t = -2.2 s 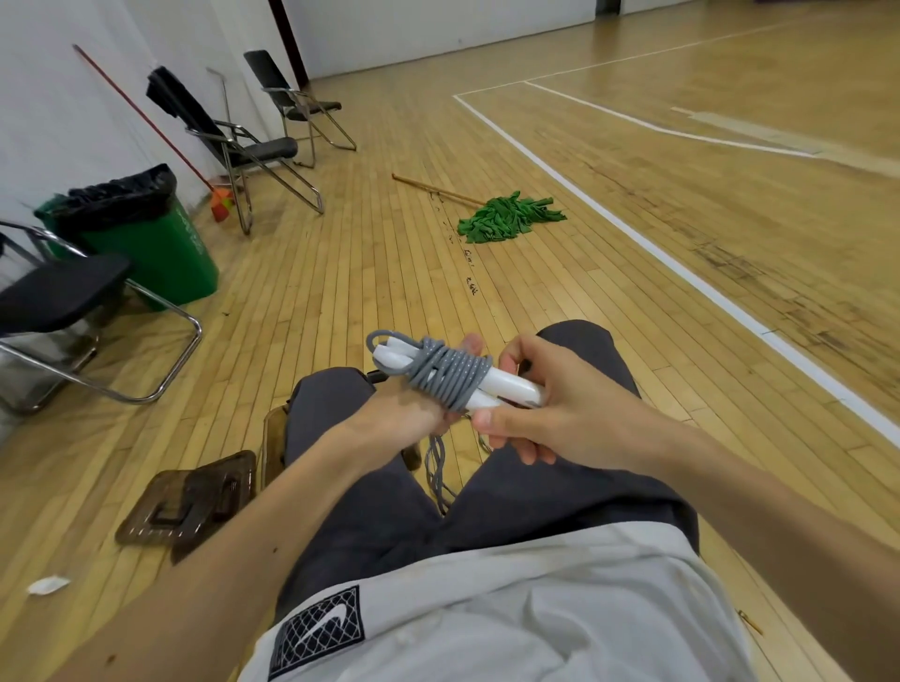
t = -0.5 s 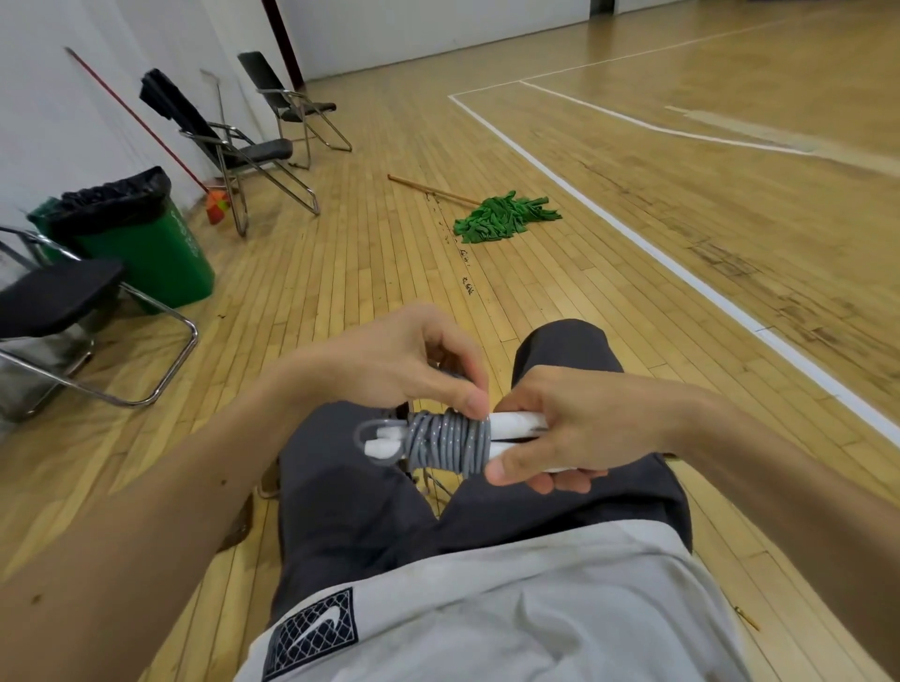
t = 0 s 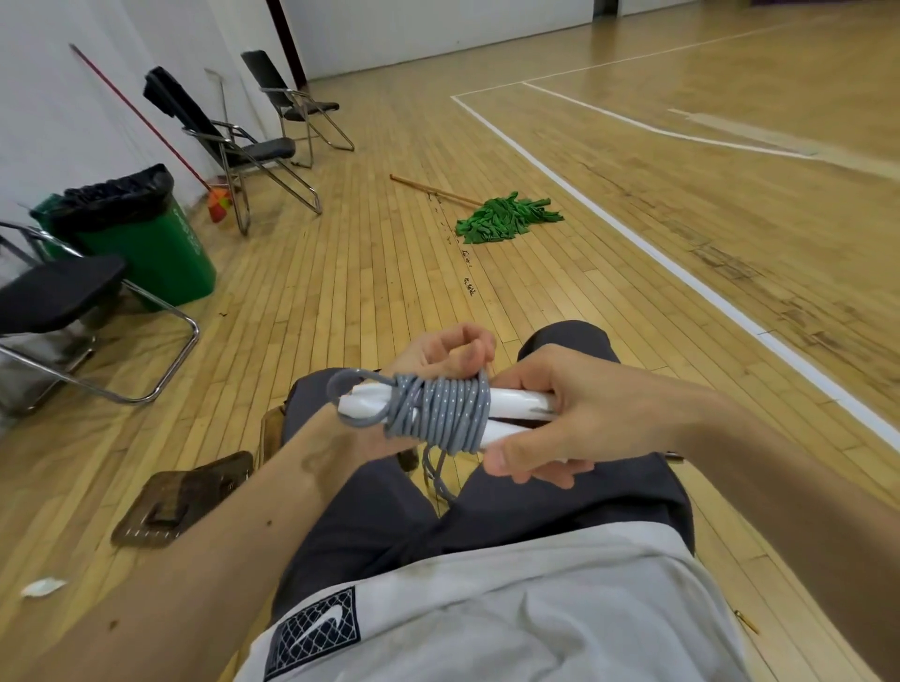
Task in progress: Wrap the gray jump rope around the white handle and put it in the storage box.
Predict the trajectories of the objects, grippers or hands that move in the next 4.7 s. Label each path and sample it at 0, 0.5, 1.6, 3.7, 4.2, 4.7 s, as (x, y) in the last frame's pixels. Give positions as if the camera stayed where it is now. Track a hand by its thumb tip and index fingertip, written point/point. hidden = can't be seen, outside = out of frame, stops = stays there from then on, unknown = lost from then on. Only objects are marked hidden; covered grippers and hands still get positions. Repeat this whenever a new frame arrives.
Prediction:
gray jump rope with white handles: (447, 411) (440, 385) (501, 380) (414, 364) (443, 320) (486, 343)
left hand: (489, 350)/(502, 363) (471, 350)/(500, 346) (508, 404)/(489, 402) (452, 414)/(458, 438) (484, 350)/(518, 377) (520, 395)/(485, 417)
right hand: (478, 456)/(507, 458) (480, 434)/(500, 375) (492, 401)/(516, 391) (471, 409)/(477, 387) (472, 348)/(495, 354) (502, 353)/(536, 367)

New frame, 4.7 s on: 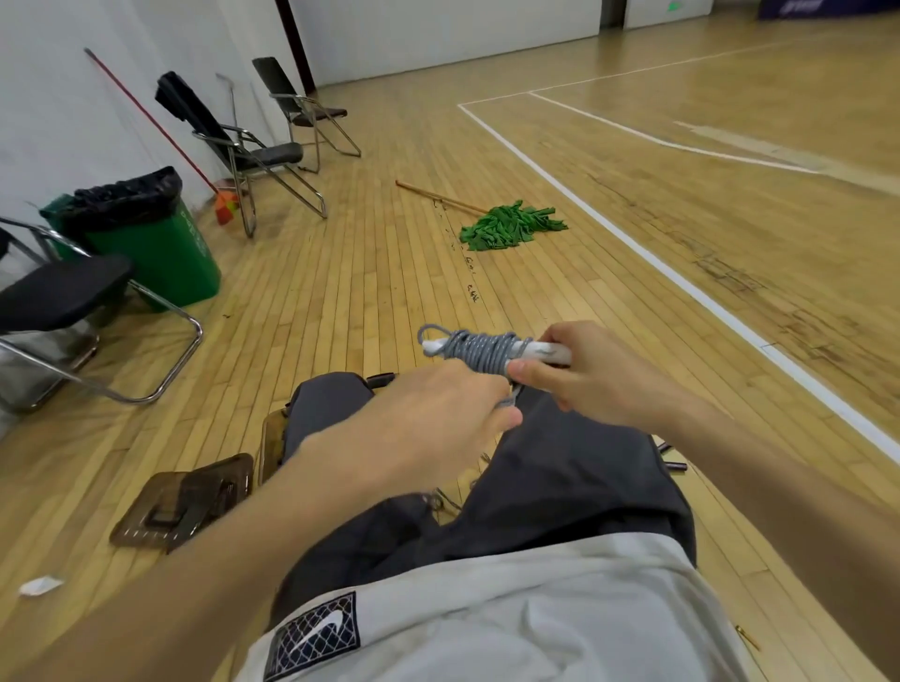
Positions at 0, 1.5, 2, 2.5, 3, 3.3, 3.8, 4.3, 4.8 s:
gray jump rope with white handles: (491, 352) (447, 367) (449, 318) (485, 347) (494, 413) (507, 408) (450, 462) (468, 336) (492, 320)
left hand: (524, 404)/(489, 425) (521, 314)/(499, 327) (482, 329)/(502, 336) (513, 387)/(493, 409) (535, 404)/(523, 383) (540, 418)/(528, 371) (517, 414)/(499, 426) (474, 360)/(488, 382) (504, 389)/(513, 399)
right hand: (506, 361)/(540, 376) (504, 374)/(476, 394) (504, 321)/(479, 339) (515, 346)/(523, 361) (524, 432)/(522, 414) (522, 468)/(533, 458) (516, 537)/(537, 497) (487, 359)/(504, 394) (493, 331)/(529, 362)

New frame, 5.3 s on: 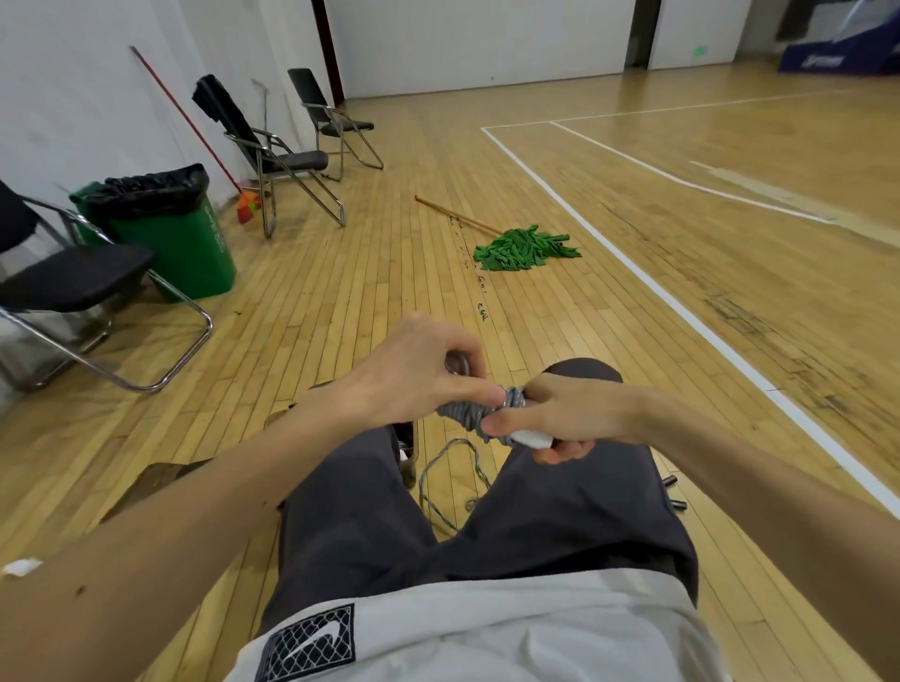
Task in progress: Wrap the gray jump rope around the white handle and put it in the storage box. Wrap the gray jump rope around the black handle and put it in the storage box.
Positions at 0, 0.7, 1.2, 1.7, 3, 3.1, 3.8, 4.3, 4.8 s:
gray jump rope with white handles: (485, 418) (395, 330) (379, 413) (379, 427) hidden hidden hidden hidden hidden
gray jump rope with black handles: (675, 499) (675, 499) (675, 499) (675, 499) (652, 480) (653, 495) (576, 292) outside outside
left hand: (507, 392)/(479, 388) (390, 303)/(396, 343) (388, 403)/(377, 422) (381, 416)/(372, 430) (627, 487)/(638, 482) (621, 500)/(633, 490) (560, 335)/(551, 339) outside unknown
right hand: (478, 425)/(531, 446) (372, 330)/(411, 358) (370, 410)/(392, 423) (376, 427)/(379, 425) (653, 501)/(640, 476) (651, 512)/(638, 490) (578, 363)/(581, 360) outside outside

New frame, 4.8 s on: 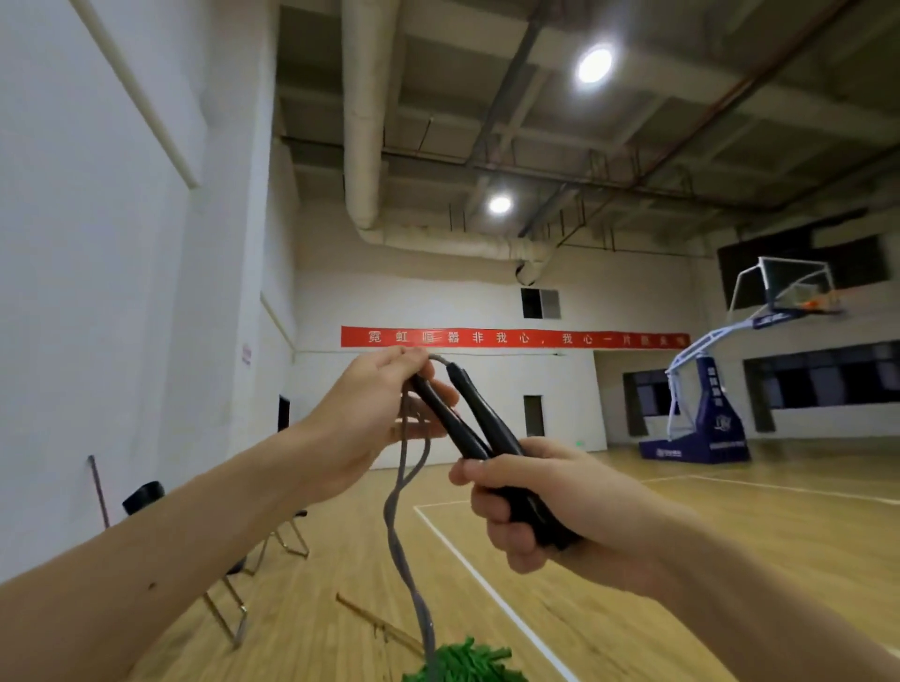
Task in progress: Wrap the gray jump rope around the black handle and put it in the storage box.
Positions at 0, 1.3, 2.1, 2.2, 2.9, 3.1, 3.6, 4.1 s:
gray jump rope with black handles: (489, 447) outside outside outside outside outside outside outside
left hand: (421, 344)/(438, 377) (241, 607)/(327, 668) outside outside outside outside outside outside
right hand: (449, 480)/(448, 479) outside outside outside outside outside outside outside

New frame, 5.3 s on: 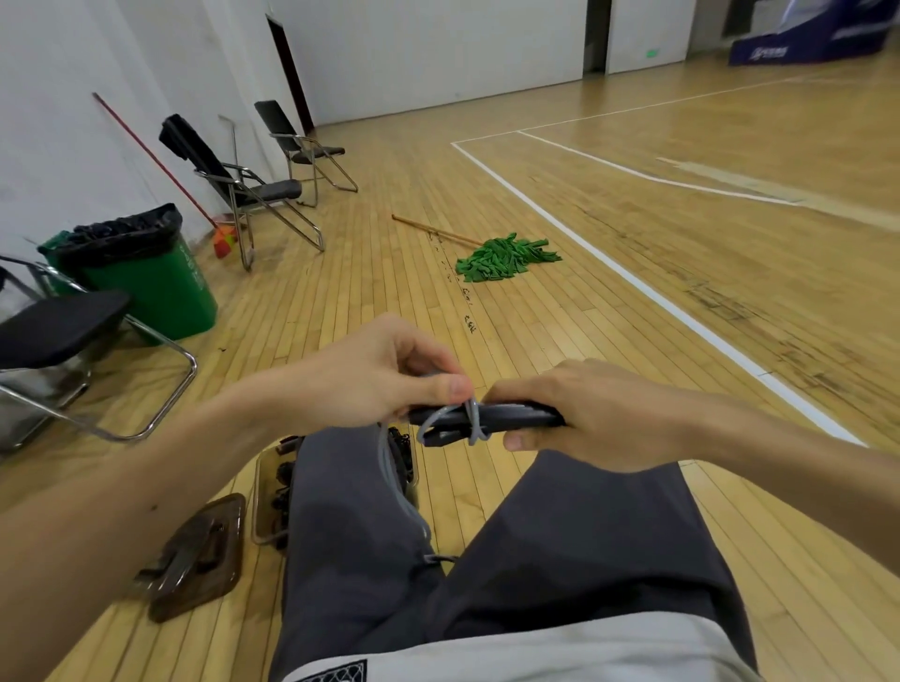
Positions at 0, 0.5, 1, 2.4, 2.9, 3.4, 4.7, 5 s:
gray jump rope with black handles: (489, 419) (481, 363) (504, 338) (477, 413) (482, 417) (492, 355) (492, 409) (465, 457)
left hand: (482, 384)/(477, 409) (475, 322)/(474, 348) (468, 325)/(492, 345) (503, 372)/(484, 373) (499, 363)/(472, 398) (487, 341)/(509, 377) unknown
right hand: (495, 438)/(484, 430) (481, 406)/(490, 415) (495, 370)/(491, 384) (473, 452)/(519, 466) (492, 492)/(556, 471) (474, 414)/(513, 428) (471, 451)/(504, 446) (464, 510)/(498, 504)

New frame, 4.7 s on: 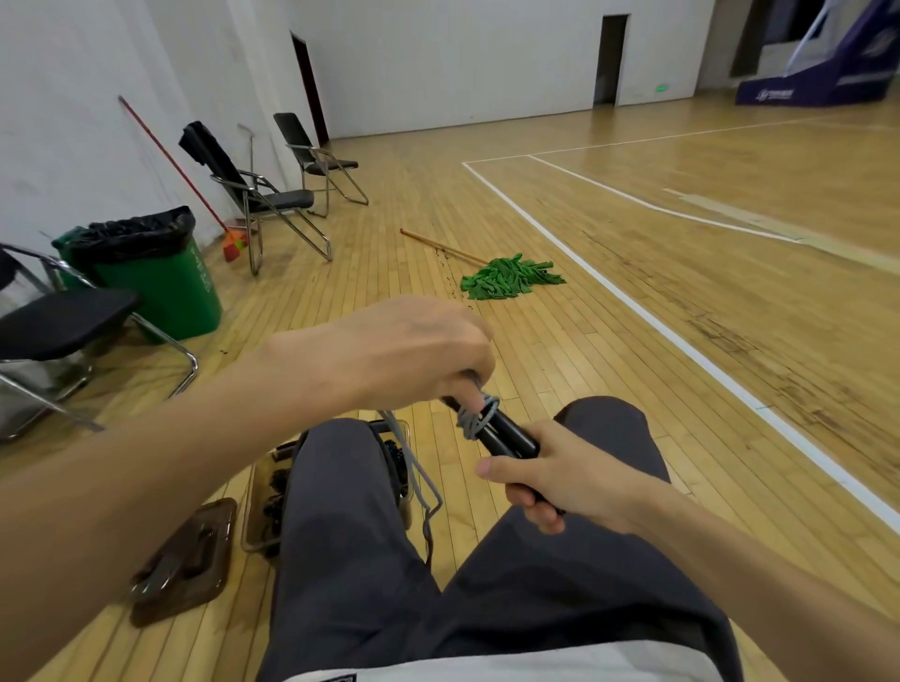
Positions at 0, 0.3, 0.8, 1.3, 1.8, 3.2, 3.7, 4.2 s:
gray jump rope with black handles: (495, 427) (467, 473) (464, 484) (486, 395) (507, 375) (458, 444) (443, 445) (466, 378)
right hand: (473, 468)/(505, 464) (463, 526)/(497, 522) (464, 546)/(508, 536) (474, 463)/(500, 458) (490, 393)/(500, 424) (457, 465)/(479, 473) (442, 480)/(468, 485) (456, 443)/(465, 440)

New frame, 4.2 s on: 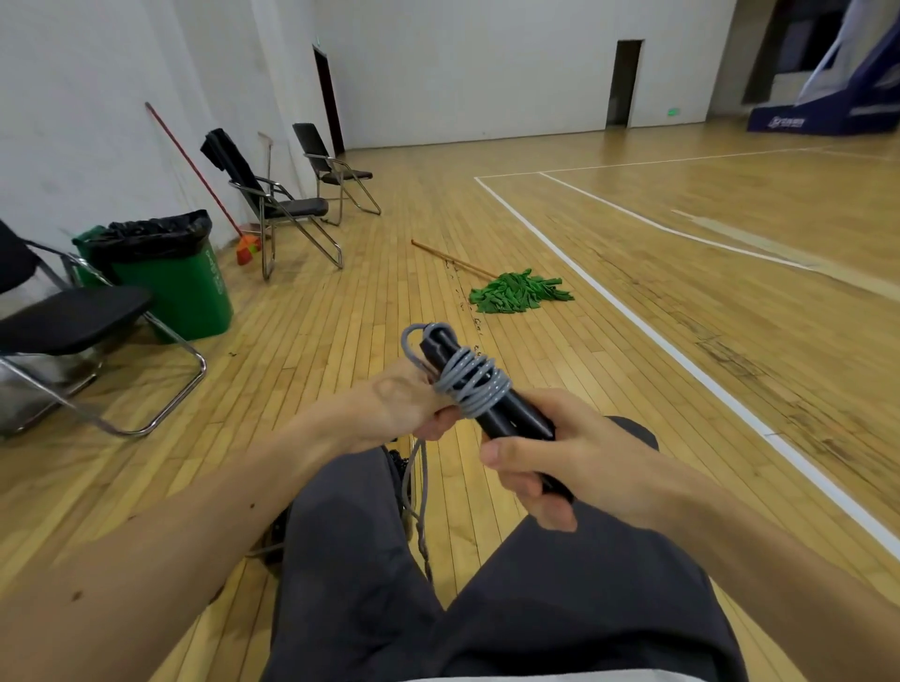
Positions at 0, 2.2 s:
gray jump rope with black handles: (484, 394) (458, 452)
left hand: (467, 396)/(446, 423) (505, 415)/(481, 420)
right hand: (474, 458)/(485, 456) (472, 499)/(508, 502)

